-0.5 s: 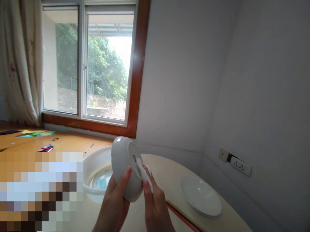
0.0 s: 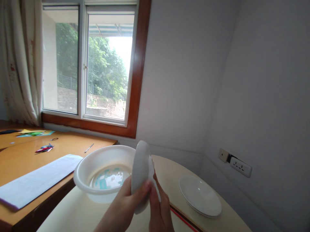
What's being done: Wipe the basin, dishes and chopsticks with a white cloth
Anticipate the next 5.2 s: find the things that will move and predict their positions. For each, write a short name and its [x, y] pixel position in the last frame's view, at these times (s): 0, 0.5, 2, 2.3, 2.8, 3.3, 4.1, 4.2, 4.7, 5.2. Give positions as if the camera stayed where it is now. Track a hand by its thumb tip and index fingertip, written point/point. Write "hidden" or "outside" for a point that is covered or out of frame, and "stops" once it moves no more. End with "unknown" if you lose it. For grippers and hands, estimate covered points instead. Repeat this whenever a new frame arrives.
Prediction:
small blue-patterned plate: [142, 175] [147, 183] [141, 176] [142, 179] [139, 175] [149, 183] [149, 188] [144, 184] [131, 167] [133, 167]
white cloth: [153, 175] [161, 167] [148, 177] [151, 177] [153, 173] [183, 164] [169, 163] [166, 163] [152, 189] [145, 208]
left hand: [149, 178]/[150, 175] [156, 202]/[156, 182] [147, 193]/[148, 177] [151, 198]/[150, 180] [145, 181]/[144, 171] [154, 192]/[151, 180] [151, 200]/[149, 182] [146, 191]/[143, 174] [139, 171]/[135, 165] [141, 173]/[136, 165]
right hand: [151, 189]/[150, 165] [157, 179]/[157, 161] [144, 195]/[151, 167] [147, 189]/[153, 165] [156, 179]/[152, 168] [186, 171]/[176, 156] [173, 167]/[163, 164] [170, 167]/[160, 167] [152, 175]/[146, 189] [149, 186]/[147, 209]

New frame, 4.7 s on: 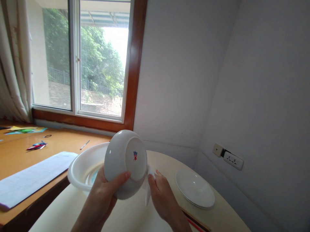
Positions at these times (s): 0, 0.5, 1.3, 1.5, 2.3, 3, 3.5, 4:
small blue-patterned plate: [126, 164] [127, 164] [129, 167] [128, 166] [143, 171] [144, 170] [150, 168] [147, 167]
white cloth: [148, 185] [141, 204] [164, 175] [168, 165] [170, 171] [175, 169] [180, 167] [156, 188]
left hand: [134, 168]/[131, 161] [136, 170]/[131, 162] [132, 165]/[129, 156] [127, 163]/[123, 151] [135, 177]/[137, 157] [135, 160]/[128, 149] [133, 158]/[126, 146] [124, 155]/[139, 152]
right hand: [148, 171]/[142, 185] [144, 181]/[143, 205] [171, 162]/[164, 162] [174, 161]/[171, 154] [168, 159]/[156, 156] [166, 159]/[161, 156] [170, 161]/[167, 158] [141, 185]/[142, 180]

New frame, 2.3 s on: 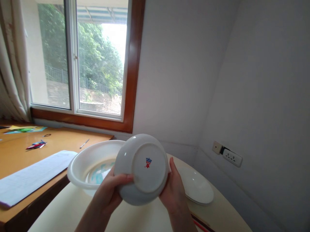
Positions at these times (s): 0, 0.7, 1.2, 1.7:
small blue-patterned plate: [142, 169] [143, 167] [149, 166] [146, 165]
white cloth: [169, 169] [174, 167] [179, 165] [155, 186]
left hand: [134, 175]/[137, 155] [134, 158]/[128, 147] [132, 156]/[125, 144] [123, 153]/[138, 150]
right hand: [167, 157]/[155, 154] [166, 157]/[160, 154] [169, 158]/[166, 156] [140, 183]/[141, 178]

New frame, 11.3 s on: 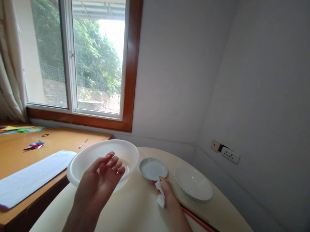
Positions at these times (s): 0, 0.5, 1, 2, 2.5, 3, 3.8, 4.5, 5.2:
white cloth: [160, 195] hidden hidden outside outside outside outside [206, 231] [204, 225]
red and dark chopsticks: [195, 217] [195, 217] [195, 217] [181, 214] outside outside outside stops
left hand: [114, 157]/[110, 157] [113, 157]/[108, 157] [113, 157]/[107, 157] [101, 160]/[90, 162] [99, 160]/[88, 162] [100, 163]/[91, 162] [97, 162]/[86, 164] [95, 160]/[86, 159] [94, 162]/[87, 159]

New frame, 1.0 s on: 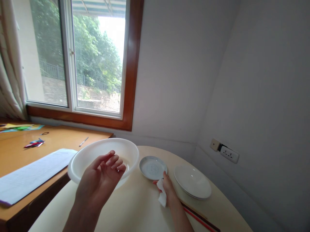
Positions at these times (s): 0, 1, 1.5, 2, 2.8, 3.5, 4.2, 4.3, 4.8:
white cloth: hidden outside outside outside [205, 229] [205, 227] [203, 221] [203, 221] outside
red and dark chopsticks: [196, 216] [182, 209] outside outside outside stops
plain white bowl: [192, 181] [192, 181] [192, 181] [192, 181] [192, 181] [194, 185] [194, 186] [194, 187] [188, 164]
left hand: [115, 155]/[109, 155] [103, 157]/[92, 159] [101, 158]/[91, 160] [102, 160]/[93, 159] [99, 160]/[89, 161] [98, 158]/[88, 157] [96, 159]/[89, 157] [96, 159]/[90, 156] [126, 160]/[122, 161]

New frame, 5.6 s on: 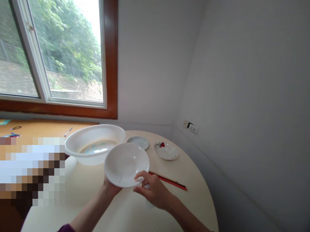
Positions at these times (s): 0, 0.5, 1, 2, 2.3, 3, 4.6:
white cloth: [147, 195] [160, 170] [147, 166] [118, 182] [125, 176] [120, 180] [126, 189]
plain white bowl: [127, 165] [129, 177] [130, 177] [130, 178] [130, 178] [131, 179] hidden
left hand: [118, 160]/[122, 152] [120, 175]/[126, 170] [124, 171]/[130, 169] unknown
right hand: [133, 189]/[134, 180] [156, 167]/[153, 158] [139, 152]/[139, 149] [120, 180]/[117, 179] [131, 170]/[127, 169] [124, 177]/[121, 175] [125, 209]/[117, 190]

